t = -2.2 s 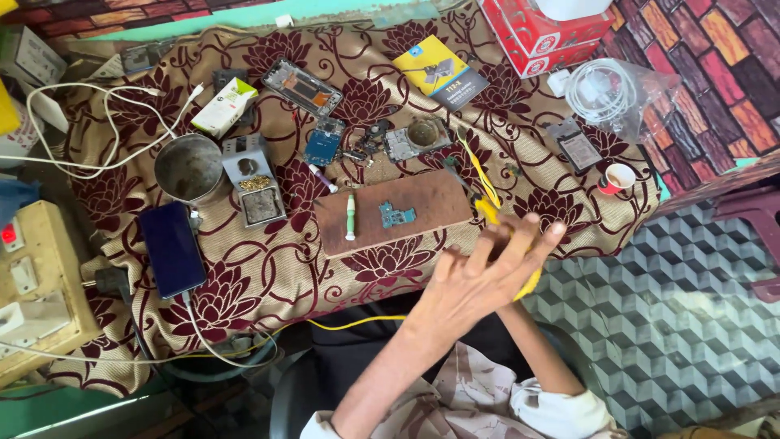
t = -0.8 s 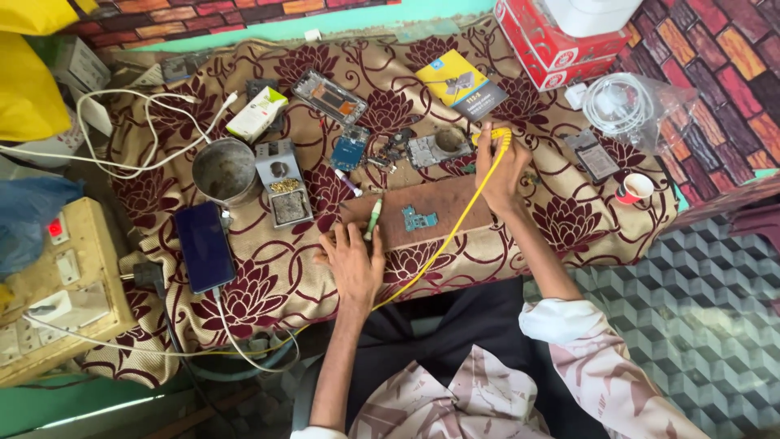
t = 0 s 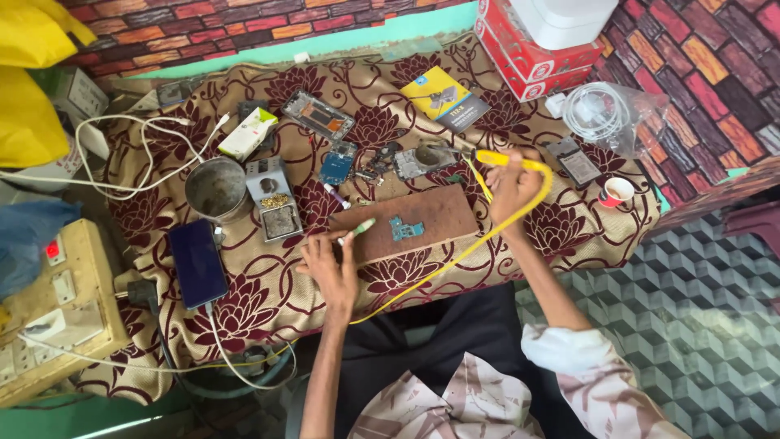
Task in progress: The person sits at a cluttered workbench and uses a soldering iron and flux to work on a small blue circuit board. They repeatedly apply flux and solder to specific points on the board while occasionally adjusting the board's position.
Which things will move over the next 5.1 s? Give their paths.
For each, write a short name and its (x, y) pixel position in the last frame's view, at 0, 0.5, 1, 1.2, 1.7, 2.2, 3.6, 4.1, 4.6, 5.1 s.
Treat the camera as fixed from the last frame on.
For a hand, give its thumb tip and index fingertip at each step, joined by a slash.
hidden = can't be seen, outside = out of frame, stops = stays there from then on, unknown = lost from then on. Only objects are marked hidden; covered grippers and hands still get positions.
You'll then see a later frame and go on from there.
yellow soldering iron: (490, 157) (492, 200) (487, 214) (475, 221) (480, 207) (475, 226) (480, 239) (480, 235) (484, 224) (496, 229)
small green screwdriver: (361, 228) (344, 233) (388, 232) (386, 233) (370, 224) (371, 234) (352, 238) (361, 237) stops
left hand: (348, 240)/(344, 237) (316, 230)/(323, 226) (372, 236)/(371, 212) (368, 232)/(371, 212) (351, 224)/(331, 199) (355, 234)/(337, 207) (331, 250)/(306, 228) (346, 246)/(313, 223) (346, 242)/(303, 223) (353, 240)/(335, 218)
right hand: (514, 153)/(501, 156) (526, 208)/(502, 195) (518, 216)/(492, 211) (510, 224)/(487, 215) (504, 212)/(490, 207) (505, 211)/(481, 219) (513, 229)/(490, 236) (510, 227)/(488, 231) (498, 230)/(498, 222) (514, 217)/(505, 223)

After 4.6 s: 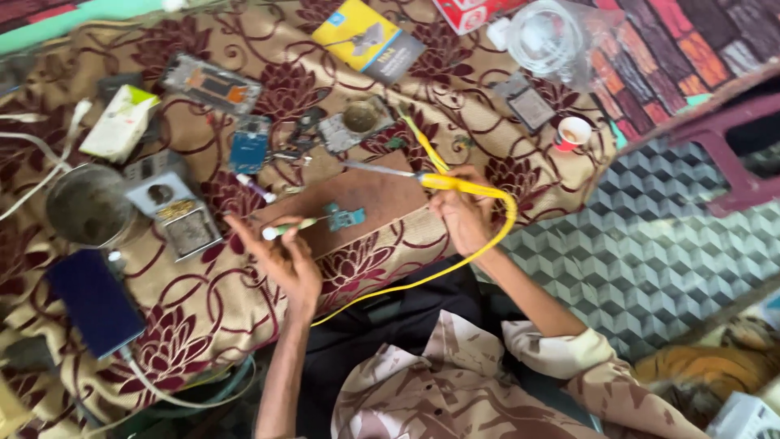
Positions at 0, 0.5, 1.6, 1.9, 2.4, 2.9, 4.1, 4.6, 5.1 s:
yellow soldering iron: (436, 182) (450, 185) (437, 199) (439, 202) (448, 206) (467, 198) (449, 204) (452, 205) (445, 209)
small green screwdriver: (294, 227) (302, 222) (289, 235) (298, 235) (304, 241) (317, 242) (307, 238) (310, 243) (304, 248)
left hand: (286, 230)/(230, 216) (295, 224)/(268, 203) (280, 246)/(244, 222) (287, 238)/(253, 214) (297, 236)/(260, 218) (320, 238)/(279, 225) (303, 236)/(255, 219) (305, 240)/(261, 225) (294, 246)/(253, 232)
right hand: (452, 187)/(451, 177) (468, 170)/(458, 177) (458, 188)/(441, 193) (461, 188)/(443, 196) (467, 193)/(454, 201) (489, 182)/(472, 194) (467, 191)/(452, 200) (470, 191)/(456, 202) (463, 192)/(452, 206)

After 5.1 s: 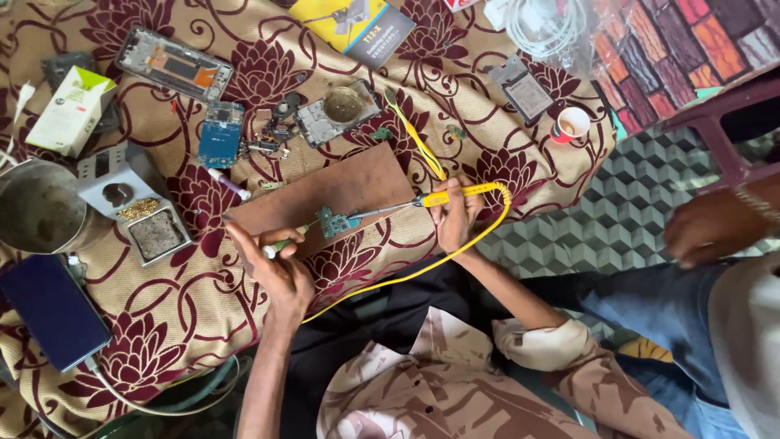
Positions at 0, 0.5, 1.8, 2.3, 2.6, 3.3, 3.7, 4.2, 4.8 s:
yellow soldering iron: (435, 199) (430, 205) (431, 189) (431, 188) (430, 188) (435, 187) (438, 129) (412, 92) (422, 171)
small green screwdriver: (286, 243) (280, 248) (281, 229) (282, 229) (278, 229) (286, 228) (291, 225) (300, 218) (274, 207)
left hand: (276, 239)/(230, 228) (269, 248)/(220, 232) (273, 230)/(228, 212) (274, 231)/(232, 212) (270, 229)/(231, 213) (279, 229)/(236, 213) (290, 226)/(248, 209) (299, 218)/(262, 196) (283, 218)/(270, 179)
right hand: (454, 182)/(443, 195) (449, 187)/(438, 202) (451, 169)/(435, 181) (453, 163)/(435, 173) (452, 164)/(434, 173) (457, 169)/(438, 179) (458, 126)/(442, 127) (418, 78)/(409, 88) (435, 175)/(430, 163)

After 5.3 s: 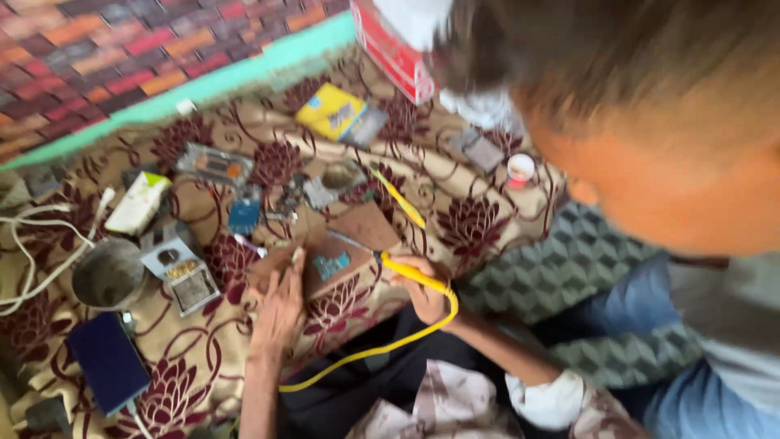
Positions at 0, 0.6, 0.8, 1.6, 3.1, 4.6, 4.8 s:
yellow soldering iron: (400, 267) (382, 280) (346, 280) (285, 272) (293, 266) (309, 264) (307, 263)
left hand: (292, 301)/(297, 251) (390, 321)/(398, 292) (348, 308)/(350, 286) (273, 268)/(281, 263) (290, 265)/(298, 263) (307, 261)/(313, 253) (301, 262)/(309, 257)
right hand: (404, 273)/(398, 261) (403, 302)/(401, 287) (459, 361)/(461, 340) (519, 424)/(509, 419) (470, 385)/(469, 380) stops

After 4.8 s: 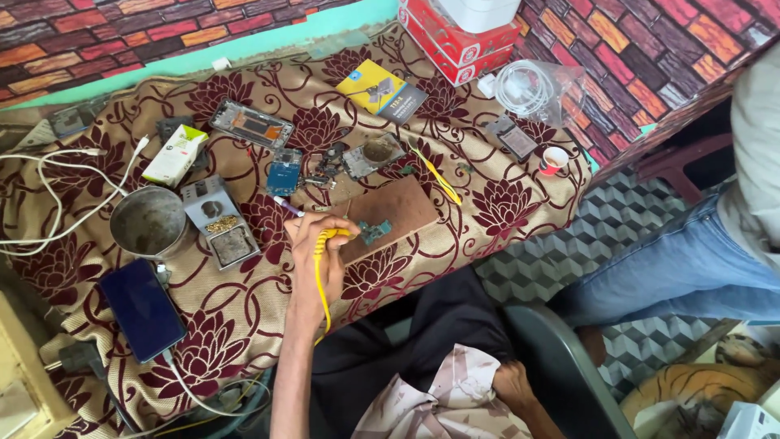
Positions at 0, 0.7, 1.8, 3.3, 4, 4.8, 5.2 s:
yellow soldering iron: (340, 232) (337, 227) (340, 227) (340, 226) (332, 232) (323, 228) (339, 220)
left hand: (334, 231)/(344, 226) (340, 226)/(344, 226) (339, 223)/(347, 218) (342, 222)/(347, 220) (332, 231)/(338, 225) (317, 225)/(323, 225) (337, 217)/(341, 217)
right hand: (475, 369)/(473, 365) (497, 366)/(497, 369) (496, 390)/(486, 378) (508, 387)/(500, 375) (493, 330)/(486, 312) (642, 386)/(607, 358) (649, 394)/(613, 342)

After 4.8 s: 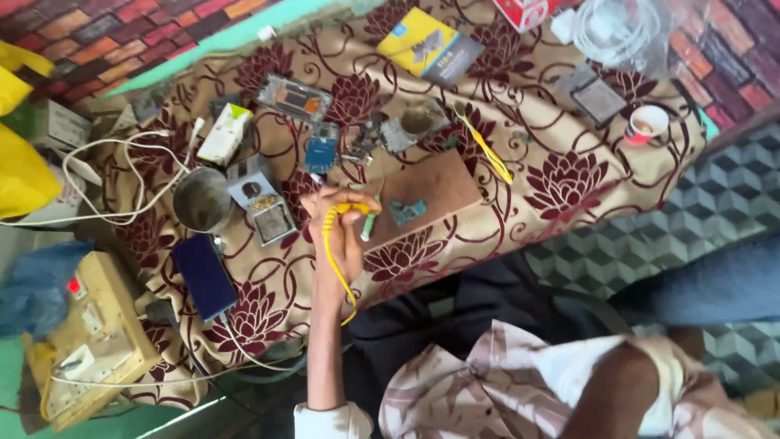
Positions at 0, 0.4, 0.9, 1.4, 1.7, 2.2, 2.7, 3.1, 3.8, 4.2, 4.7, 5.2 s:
yellow soldering iron: (357, 207) (373, 199) (360, 193) (374, 194) (374, 190) (365, 194) (372, 196) (380, 191) (388, 189) stops
left hand: (351, 204)/(357, 204) (371, 195)/(375, 195) (352, 188)/(361, 180) (369, 188)/(384, 181) (369, 184)/(383, 179) (361, 189)/(372, 182) (370, 189)/(382, 182) (376, 186)/(391, 181) (389, 187)/(402, 184) (394, 183)/(403, 188) (379, 191)/(396, 184) (383, 192)/(401, 187)
right hand: outside/(635, 420) outside/(643, 407) outside/(563, 430) (526, 330)/(534, 319) (564, 352)/(550, 320) (552, 369)/(550, 364) (541, 390)/(546, 382) (546, 378)/(547, 365) (546, 364)/(551, 344) (553, 370)/(566, 355) (535, 338)/(534, 313) (539, 327)/(548, 295)

